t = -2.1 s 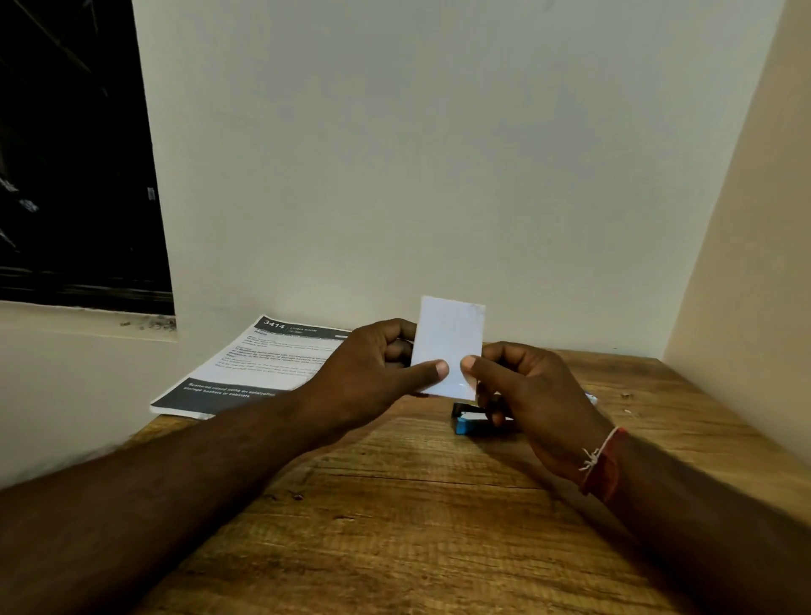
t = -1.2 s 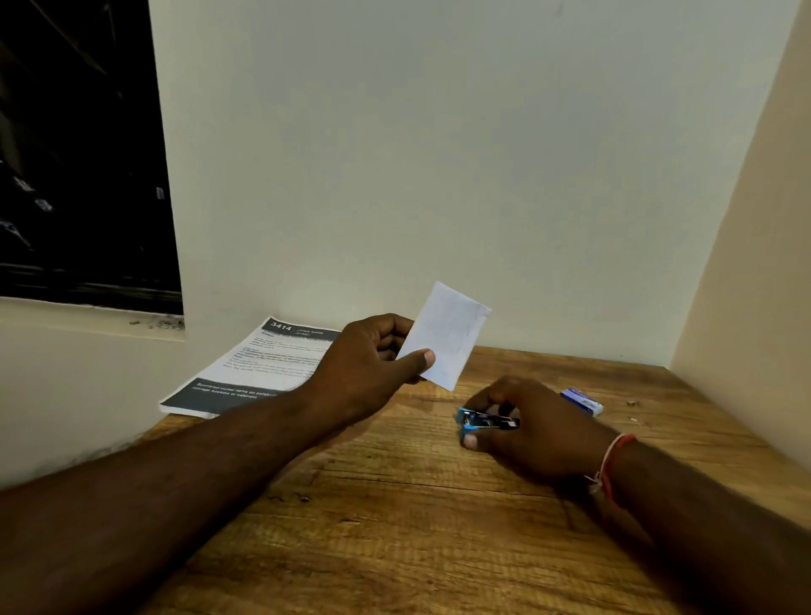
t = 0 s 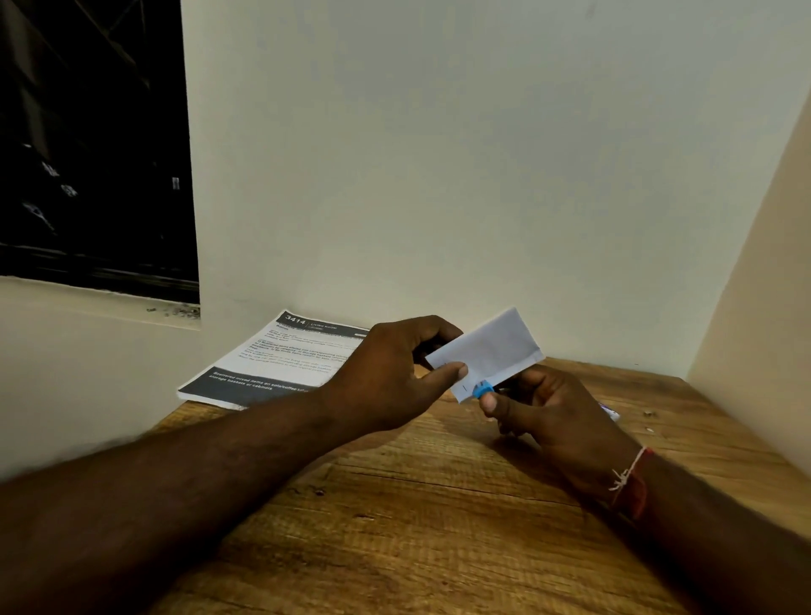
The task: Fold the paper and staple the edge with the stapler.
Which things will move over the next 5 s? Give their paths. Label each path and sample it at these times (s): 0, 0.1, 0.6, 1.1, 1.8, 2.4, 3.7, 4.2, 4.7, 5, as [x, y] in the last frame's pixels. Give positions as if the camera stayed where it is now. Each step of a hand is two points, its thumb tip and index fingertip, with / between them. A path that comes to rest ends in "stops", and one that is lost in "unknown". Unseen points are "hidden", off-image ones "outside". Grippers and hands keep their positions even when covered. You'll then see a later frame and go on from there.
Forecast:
folded white paper: [487, 354] [486, 352] [486, 349] [488, 348] [490, 347] [490, 347] [492, 365] [489, 370] [484, 374] [476, 388]
small blue and metal stapler: [501, 393] [500, 392] [500, 386] [492, 393] [492, 391] [491, 389] [505, 433] stops
left hand: [458, 368]/[458, 348] [459, 367]/[457, 348] [460, 366]/[456, 347] [459, 364]/[456, 347] [463, 366]/[457, 349] [463, 364]/[457, 349] [429, 314]/[450, 351] [452, 352]/[448, 360] [454, 345]/[449, 368] [466, 342]/[460, 385]
right hand: [484, 393]/[475, 379] [487, 391]/[476, 378] [489, 389]/[479, 375] [482, 397]/[472, 374] [483, 392]/[473, 373] [482, 390]/[472, 377] [513, 350]/[505, 345] [507, 356]/[504, 347] [503, 362]/[501, 355] [490, 381]/[493, 360]

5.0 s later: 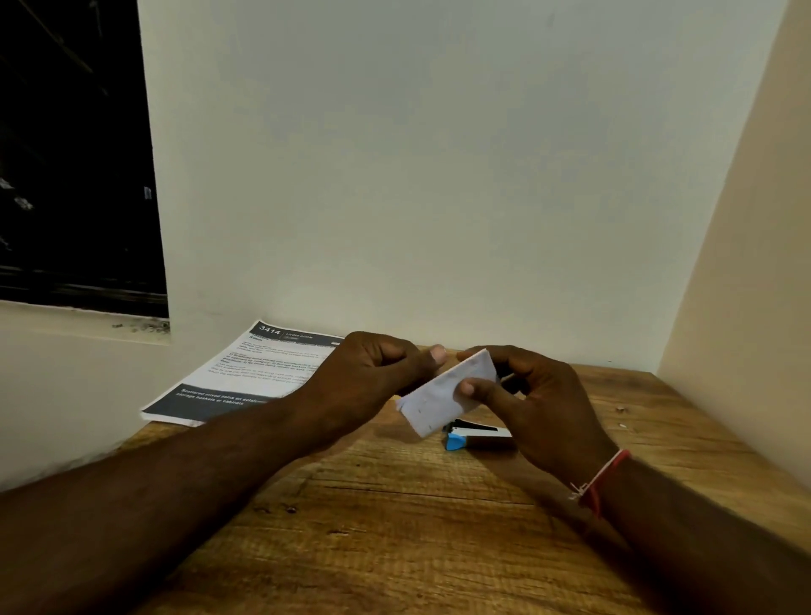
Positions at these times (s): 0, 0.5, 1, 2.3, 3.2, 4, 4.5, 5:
folded white paper: [449, 393] [434, 414] [462, 400] [459, 363] [447, 388] [434, 368] [441, 372] [430, 370]
left hand: [437, 348]/[433, 392] [450, 367]/[450, 393] [439, 376]/[445, 384] [445, 383]/[442, 385] [440, 379]/[456, 338] [429, 363]/[422, 310] [435, 376]/[441, 337] [426, 371]/[429, 333]
right hand: [463, 385]/[464, 365] [451, 406]/[448, 339] [468, 376]/[479, 340] [463, 372]/[487, 326] [448, 389]/[463, 325] [465, 375]/[489, 302] [474, 373]/[487, 342] [454, 412]/[462, 337]

